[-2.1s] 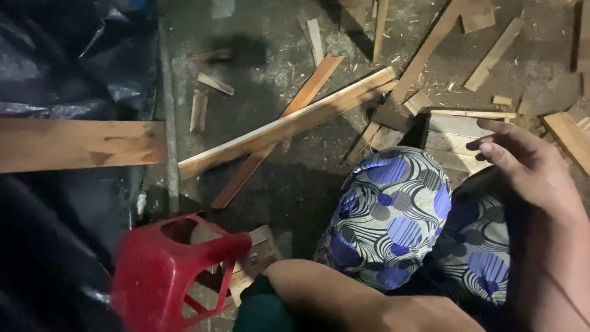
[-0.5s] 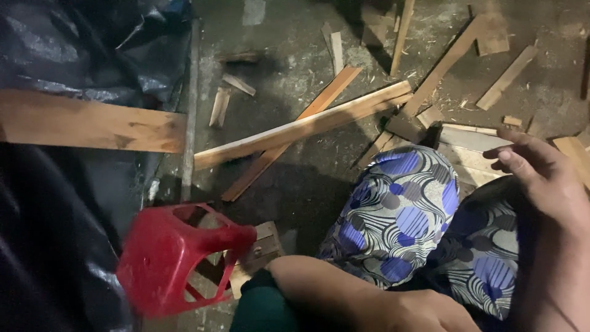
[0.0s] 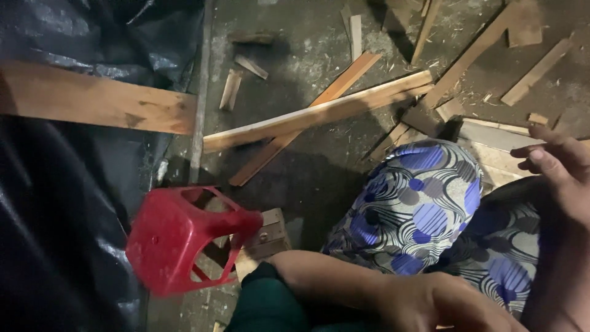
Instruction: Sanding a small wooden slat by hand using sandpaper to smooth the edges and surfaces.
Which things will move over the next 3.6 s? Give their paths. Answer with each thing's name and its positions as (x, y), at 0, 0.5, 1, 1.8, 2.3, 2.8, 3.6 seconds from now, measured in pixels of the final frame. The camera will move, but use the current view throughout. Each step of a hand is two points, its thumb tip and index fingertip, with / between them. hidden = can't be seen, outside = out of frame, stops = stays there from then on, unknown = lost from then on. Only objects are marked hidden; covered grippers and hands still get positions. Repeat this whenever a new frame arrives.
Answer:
left hand: outside outside (481, 310)/(494, 314) outside (541, 262)/(537, 243) (525, 239)/(526, 232) (514, 247)/(511, 249)
right hand: (536, 157)/(533, 132) (535, 147)/(529, 136) (518, 160)/(521, 129) (530, 153)/(531, 133) (536, 148)/(536, 129) outside outside

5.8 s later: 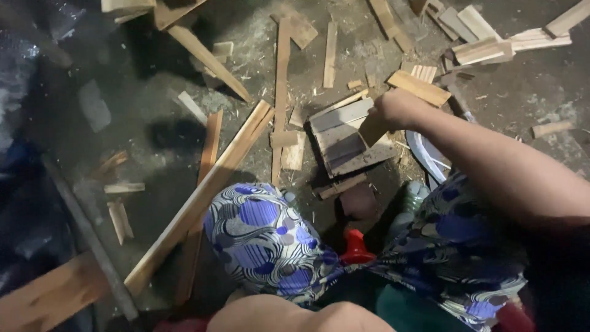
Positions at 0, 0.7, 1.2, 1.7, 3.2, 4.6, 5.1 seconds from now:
small wooden slat: (373, 127) (364, 147) (369, 143) (364, 146) (320, 117) (345, 116) (343, 138)
curved sickle with wooden handle: (422, 157) (422, 157) (435, 178) (424, 179) (489, 145) stops
right hand: (372, 119)/(381, 124) (403, 87)/(410, 74) (489, 233)/(492, 231) (454, 240)/(466, 234) (432, 146)/(441, 133) (392, 149)/(390, 143) (579, 68)/outside

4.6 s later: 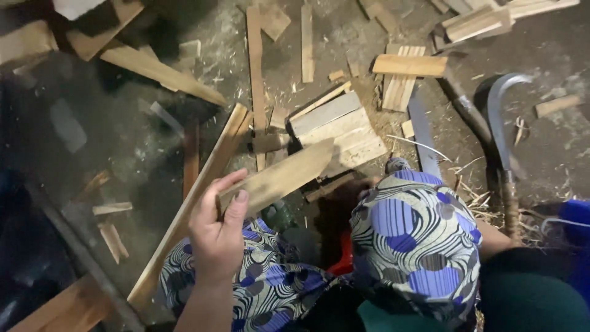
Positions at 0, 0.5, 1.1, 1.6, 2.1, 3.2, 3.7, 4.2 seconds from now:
small wooden slat: (279, 178) (294, 183) (293, 169) (282, 171) (308, 163) (288, 166) (306, 166) (308, 162)
piece of sandpaper: hidden (558, 70) (293, 182) (316, 170) (287, 164) (321, 164) (284, 171) (284, 162)
left hand: (242, 197)/(241, 175) (268, 168)/(281, 160) (274, 151)/(281, 151) (261, 155)/(273, 155) (248, 154)/(267, 153) (250, 157)/(268, 155) (250, 152)/(262, 157) (258, 154)/(272, 153)
right hand: (379, 159)/(378, 152) (574, 147)/outside (296, 189)/(288, 167) (303, 185)/(297, 171) (289, 182)/(285, 165) (316, 181)/(307, 165) (283, 185)/(280, 168) (294, 186)/(272, 165)

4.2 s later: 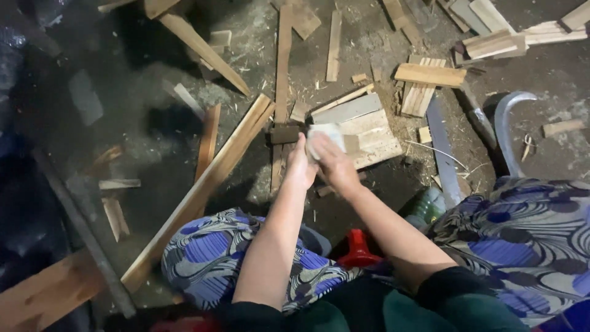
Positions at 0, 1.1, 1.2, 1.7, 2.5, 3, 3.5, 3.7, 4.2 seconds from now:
small wooden slat: (347, 144) (296, 120) (302, 122) (314, 123) (334, 140) (318, 151) (317, 150) (320, 144) (327, 151)
piece of sandpaper: (325, 140) (364, 160) (405, 152) (340, 165) (342, 137) (340, 150) (329, 144) (337, 138) (347, 141)
left hand: (301, 131)/(312, 133) (282, 119)/(275, 122) (283, 120)/(276, 121) (297, 119)/(289, 123) (325, 142)/(326, 117) (286, 122)/(306, 125) (303, 127)/(314, 128) (322, 135)/(314, 127) (336, 147)/(317, 127)
right hand: (332, 165)/(316, 141) (372, 173)/(363, 161) (399, 163)/(396, 150) (345, 172)/(342, 168) (355, 154)/(342, 131) (340, 164)/(326, 144) (334, 159)/(320, 144) (333, 156)/(323, 139) (339, 160)/(329, 135)

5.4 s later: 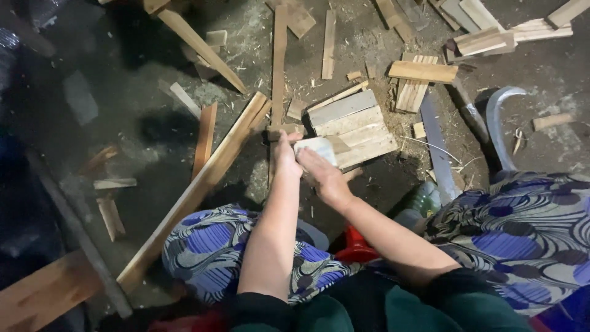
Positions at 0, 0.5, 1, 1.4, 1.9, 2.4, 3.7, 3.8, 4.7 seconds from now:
small wooden slat: (334, 146) (340, 130) (349, 112) (323, 122) (326, 115) (329, 121) (320, 117) (329, 114) (329, 95)
piece of sandpaper: (315, 151) (322, 137) (329, 121) (348, 112) (371, 110) (369, 104) (353, 106) (387, 95) (314, 125)
left hand: (280, 130)/(296, 133) (299, 118)/(305, 132) (306, 112)/(300, 130) (299, 107)/(313, 113) (284, 108)/(306, 109) (306, 109)/(307, 114) (290, 110)/(301, 103) (291, 110)/(303, 103) (279, 106)/(290, 104)
right hand: (317, 173)/(303, 155) (318, 153)/(304, 139) (326, 139)/(309, 124) (340, 122)/(328, 110) (352, 118)/(348, 102) (355, 112)/(346, 97) (348, 119)/(328, 105) (370, 104)/(355, 93) (319, 139)/(301, 129)

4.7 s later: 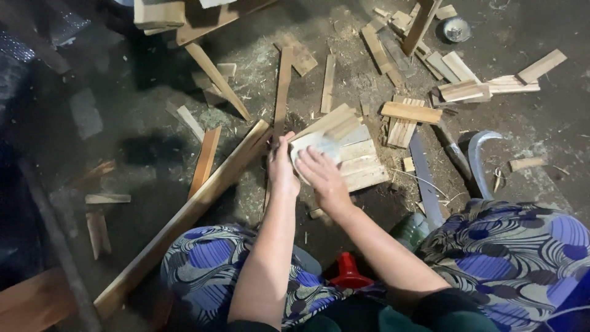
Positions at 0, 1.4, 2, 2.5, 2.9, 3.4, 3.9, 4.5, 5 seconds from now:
small wooden slat: (329, 127) (308, 157) (320, 157) (334, 157) (318, 151) (324, 128) (325, 130) (342, 119) (344, 130)
piece of sandpaper: (315, 153) (323, 146) (339, 154) (373, 139) (331, 146) (321, 151) (314, 155) (335, 147) (332, 149)
left hand: (282, 133)/(291, 132) (314, 161)/(315, 154) (324, 168)/(322, 153) (325, 170)/(325, 159) (300, 142)/(297, 155) (290, 136)/(299, 131) (291, 148)/(294, 147) (301, 145)/(305, 144) (304, 133)/(305, 148)
right hand: (319, 166)/(302, 156) (327, 163)/(309, 151) (343, 168)/(324, 151) (365, 151)/(352, 136) (328, 160)/(313, 153) (326, 170)/(304, 158) (310, 175)/(294, 164) (332, 165)/(316, 152) (327, 168)/(314, 154)

